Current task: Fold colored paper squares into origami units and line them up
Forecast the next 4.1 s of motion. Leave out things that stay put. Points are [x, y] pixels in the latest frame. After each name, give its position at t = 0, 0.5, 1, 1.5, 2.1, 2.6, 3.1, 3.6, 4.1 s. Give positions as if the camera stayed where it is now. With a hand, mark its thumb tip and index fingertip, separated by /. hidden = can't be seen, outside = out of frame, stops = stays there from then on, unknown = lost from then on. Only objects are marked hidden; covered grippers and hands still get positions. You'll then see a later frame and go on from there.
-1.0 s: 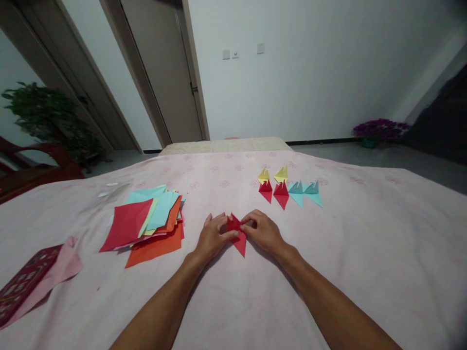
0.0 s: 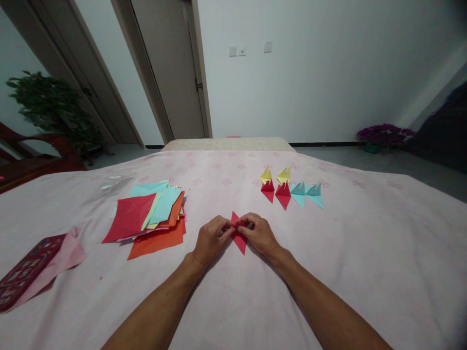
left hand: [233, 229]/[233, 228] [231, 229]/[232, 230] [231, 226]/[231, 226] [232, 225]/[233, 225] [232, 225]/[235, 224] [231, 224]/[234, 223] [233, 223]/[236, 222] [234, 216]/[232, 225] [234, 216]/[232, 224]

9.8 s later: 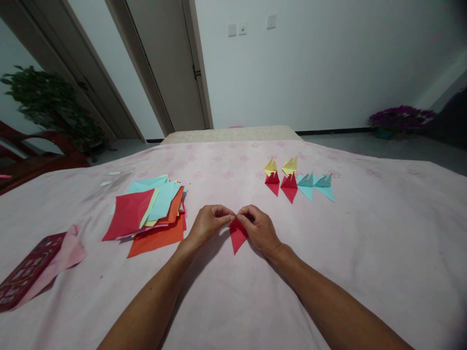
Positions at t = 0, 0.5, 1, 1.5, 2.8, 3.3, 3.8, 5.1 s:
red origami unit: [237, 232] [238, 233] [240, 230] [240, 228] [282, 208] [325, 188] [255, 184] [256, 181]
left hand: [234, 217]/[234, 217] [234, 216]/[235, 220] [235, 218]/[234, 215] [242, 249]/[242, 212] [234, 243]/[232, 214] [233, 239]/[232, 216] [232, 237]/[232, 216] [231, 234]/[232, 216]
right hand: [240, 215]/[239, 218] [241, 216]/[240, 221] [239, 232]/[243, 223] [239, 236]/[241, 211] [288, 207]/[290, 209] [331, 191]/[331, 189] [261, 181]/[262, 179] [252, 197]/[252, 194]

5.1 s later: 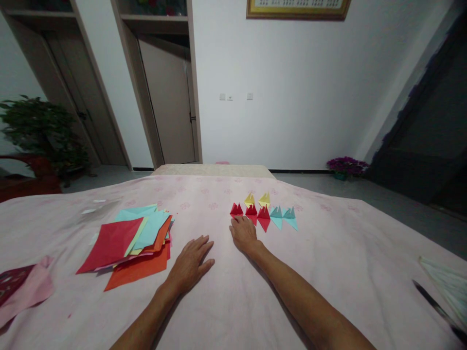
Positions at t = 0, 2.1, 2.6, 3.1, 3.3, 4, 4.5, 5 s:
stack of colored paper squares: [131, 243] [136, 239] [136, 240] [132, 235] [136, 238] [142, 235] [146, 236] [155, 250]
left hand: [211, 261]/[213, 243] [119, 226]/[113, 229] [122, 233]/[124, 227] [112, 238]/[115, 219] [122, 246]/[127, 231] [128, 240]/[136, 227] [130, 241]/[139, 223] [140, 234]/[132, 220]
right hand: [231, 226]/[232, 223] [149, 225]/[162, 217] [146, 234]/[150, 228] [152, 238]/[154, 225] [156, 242]/[158, 223] [148, 241]/[146, 234] [156, 246]/[163, 217] [170, 243]/[170, 235]

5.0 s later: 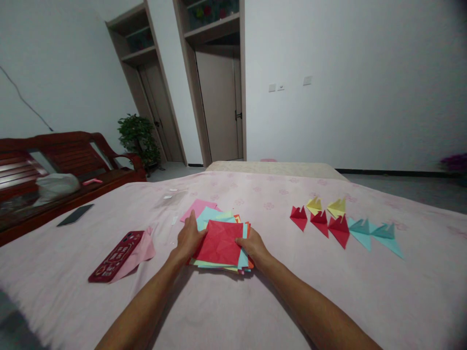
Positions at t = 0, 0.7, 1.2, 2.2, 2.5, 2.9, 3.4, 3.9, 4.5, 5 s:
left hand: [209, 225]/[201, 211] [223, 236]/[226, 223] [217, 229]/[216, 219] [227, 244]/[229, 232] [216, 230]/[215, 220] [201, 214]/[202, 208] [223, 258]/[218, 230] [221, 248]/[223, 241] [221, 237]/[219, 242] [209, 229]/[212, 230]
right hand: [235, 239]/[234, 231] [214, 231]/[215, 221] [226, 235]/[228, 222] [225, 258]/[229, 239] [232, 278]/[237, 243] [223, 269]/[230, 237] [250, 263]/[250, 241] [285, 284]/[276, 264] [292, 288]/[282, 271] [293, 287]/[281, 272]

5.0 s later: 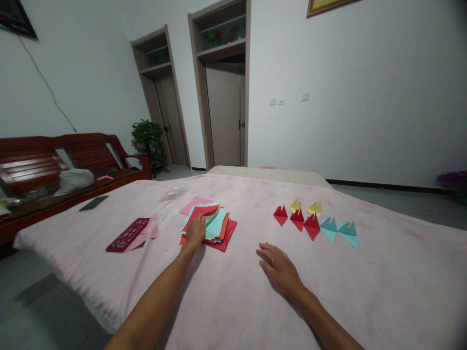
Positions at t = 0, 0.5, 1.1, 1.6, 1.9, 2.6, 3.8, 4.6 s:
light blue paper square: [214, 224] [214, 224] [209, 218] [209, 218] [211, 220] [280, 251] [275, 255] [287, 267]
left hand: [203, 216]/[206, 218] [192, 219]/[195, 214] [191, 219]/[194, 217] [188, 221]/[191, 217] [191, 220]/[194, 217] [275, 259]/[277, 242] [261, 238]/[256, 224] [272, 255]/[280, 249]
right hand: [263, 261]/[257, 252] [241, 245]/[236, 238] [218, 230]/[216, 230] [217, 230]/[215, 230] [230, 228]/[224, 227] [258, 240]/[260, 229] [286, 245]/[288, 239] [292, 267]/[277, 259]

